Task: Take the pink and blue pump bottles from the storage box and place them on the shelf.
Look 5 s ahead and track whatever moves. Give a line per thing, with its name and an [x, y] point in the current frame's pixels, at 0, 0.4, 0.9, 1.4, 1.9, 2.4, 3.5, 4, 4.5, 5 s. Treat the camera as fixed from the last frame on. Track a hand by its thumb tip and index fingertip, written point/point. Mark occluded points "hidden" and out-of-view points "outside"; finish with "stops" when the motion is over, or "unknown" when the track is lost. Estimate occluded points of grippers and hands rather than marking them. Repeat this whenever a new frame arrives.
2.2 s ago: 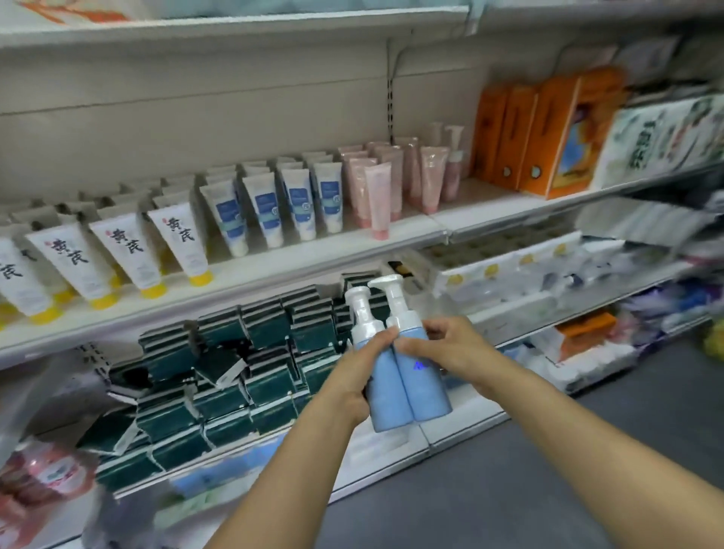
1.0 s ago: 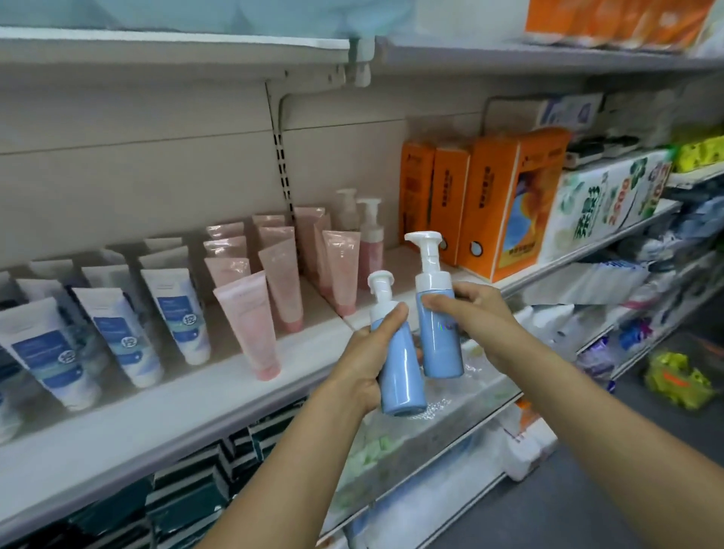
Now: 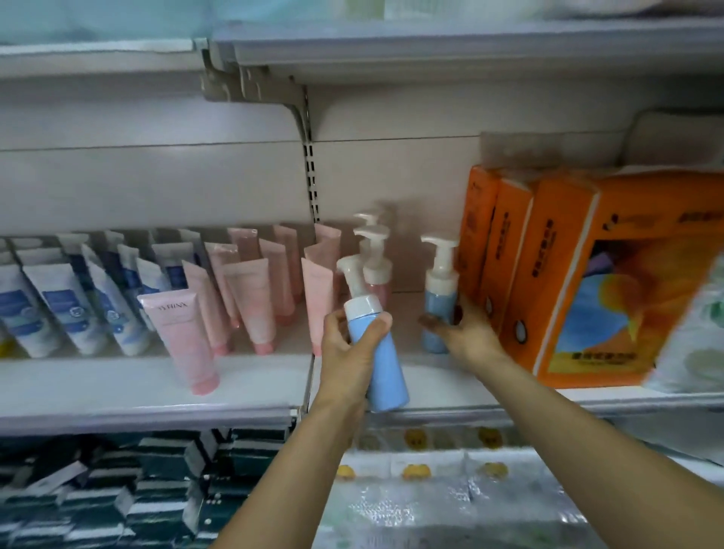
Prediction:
blue pump bottle: [440, 300] [429, 280] [424, 265] stops
blue pump bottle: [376, 345] [376, 329] [374, 325] [389, 329] [423, 319] [431, 320] [437, 295] [435, 290] [438, 297] [438, 297]
left hand: [389, 316]/[366, 313] [389, 300]/[363, 298] [389, 295]/[361, 291] [407, 302]/[379, 294] [454, 303]/[418, 281] [462, 346]/[423, 308] [426, 332]/[431, 316] [403, 328]/[401, 312] [396, 325]/[396, 307] [281, 342]/[294, 334]
right hand: [416, 317]/[439, 294] [412, 298]/[429, 277] [406, 287]/[425, 270] [431, 303]/[428, 293] [440, 346]/[425, 305] [428, 341]/[428, 299] [417, 309]/[438, 284] [438, 320]/[453, 286] [441, 315]/[437, 297] [343, 320]/[337, 325]

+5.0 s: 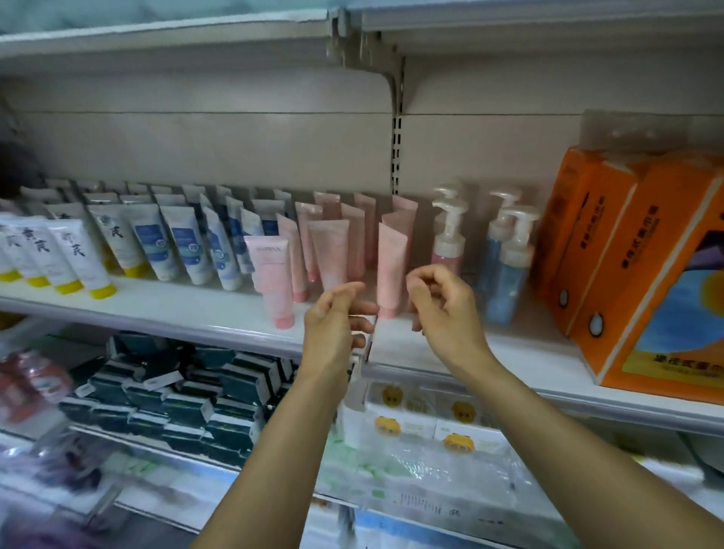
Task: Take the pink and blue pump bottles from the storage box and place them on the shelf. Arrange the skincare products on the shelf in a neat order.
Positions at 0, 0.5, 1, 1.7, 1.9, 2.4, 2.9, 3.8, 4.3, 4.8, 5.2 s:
left hand: [354, 291]/[366, 287] [136, 309]/[153, 306] [37, 305]/[58, 303] [385, 190]/[402, 183] [430, 157]/[458, 153] [450, 181]/[458, 170] [455, 194]/[454, 182] [461, 195]/[460, 195] [461, 195]/[468, 186] [462, 194]/[469, 182] [472, 169]/[481, 168]
right hand: [411, 281]/[406, 284] [199, 305]/[192, 308] [115, 310]/[103, 306] [485, 194]/[470, 189] [530, 162]/[515, 163] [494, 191]/[494, 173] [474, 191]/[466, 175] [503, 200]/[496, 185] [501, 201]/[499, 184] [499, 201]/[495, 185] [486, 181]/[485, 174]

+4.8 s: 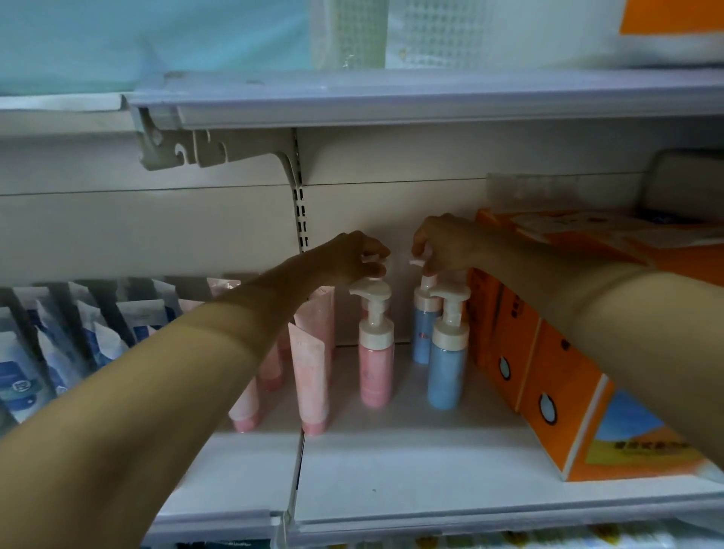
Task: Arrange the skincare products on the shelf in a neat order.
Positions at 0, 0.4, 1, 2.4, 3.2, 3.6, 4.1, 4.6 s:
left hand: [382, 269]/[388, 252] [389, 250]/[398, 245] [389, 304]/[398, 283] [396, 307]/[390, 285] [383, 311]/[389, 288] [385, 309]/[393, 289] [387, 308]/[393, 284] [394, 310]/[394, 274]
right hand: [423, 271]/[415, 252] [406, 260]/[404, 250] [433, 302]/[427, 284] [407, 306]/[403, 271] [363, 349]/[380, 337] [398, 294]/[406, 292] [441, 309]/[423, 288] [429, 313]/[420, 279]

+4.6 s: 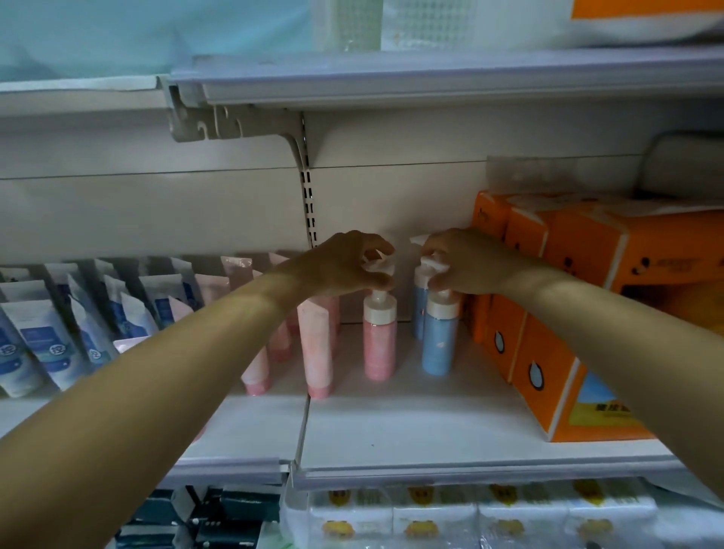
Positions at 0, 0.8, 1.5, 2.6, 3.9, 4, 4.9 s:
blue pump bottle: [439, 325] [418, 325] stops
pink tube: hidden [324, 269] [324, 269] [313, 271] [292, 264] stops
left hand: [393, 282]/[394, 250] [252, 222]/[263, 209] [273, 250]/[281, 241] [284, 258]/[284, 250] [240, 251]/[240, 249] [241, 245]/[243, 243] [275, 277]/[279, 272]
right hand: [427, 287]/[420, 257] [363, 235]/[353, 229] [313, 252]/[324, 244] [332, 257]/[323, 247] [291, 239]/[284, 239] [293, 238]/[283, 239] [311, 282]/[312, 277]

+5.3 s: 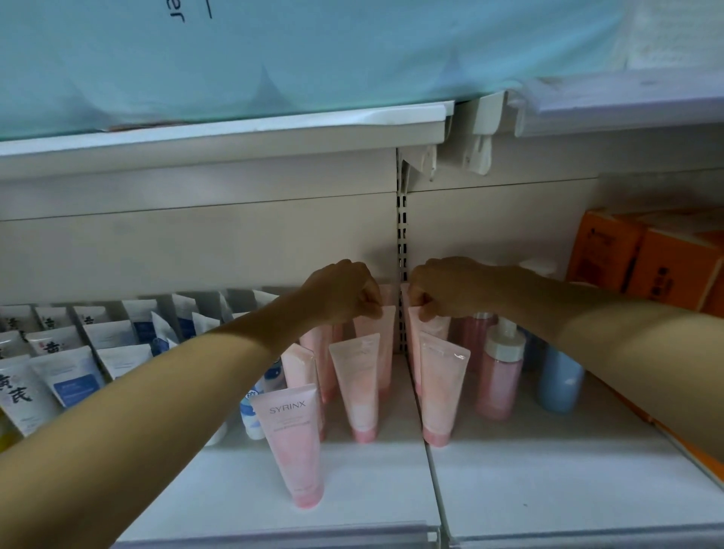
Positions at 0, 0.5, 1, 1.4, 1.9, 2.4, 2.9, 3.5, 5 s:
pink tube: [358, 386] [358, 386] [358, 388] [360, 387] [372, 393] [379, 394] [372, 392] stops
pink tube: [317, 349] [317, 349] [317, 349] [317, 349] [317, 349] [317, 349] [317, 349] [314, 329] [315, 327]
left hand: [381, 311]/[379, 304] [377, 288]/[383, 282] [374, 349]/[369, 336] [367, 350]/[359, 349] [377, 354]/[376, 351] [381, 359]/[381, 353] [329, 303]/[333, 289] [292, 341]/[300, 329] [301, 345]/[305, 344]
right hand: [420, 315]/[420, 312] [412, 299]/[408, 297] [412, 358]/[418, 327] [442, 359]/[453, 350] [445, 354]/[448, 354] [443, 361]/[442, 356] [406, 314]/[407, 312] [310, 313]/[318, 307] [313, 299]/[325, 296]

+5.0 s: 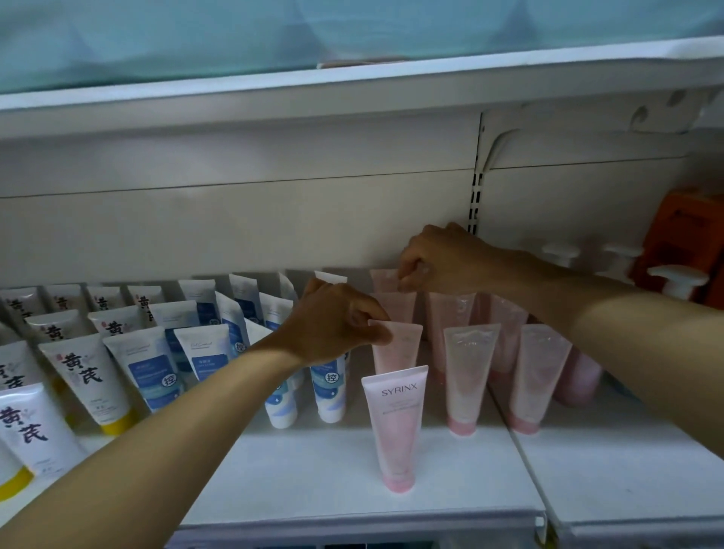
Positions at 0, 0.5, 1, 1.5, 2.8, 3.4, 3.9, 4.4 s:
left hand: [397, 327]/[390, 326] [395, 332]/[390, 325] [331, 333]/[346, 336] [402, 489]/[381, 433] [406, 474]/[393, 438] [395, 471]/[376, 442] [351, 418]/[351, 417] [225, 306]/[235, 303]
right hand: [393, 280]/[401, 277] [395, 263]/[394, 259] [412, 315]/[399, 311] [413, 459]/[409, 421] [402, 479]/[418, 465] [419, 473]/[423, 430] [464, 406]/[460, 403] [340, 291]/[336, 283]

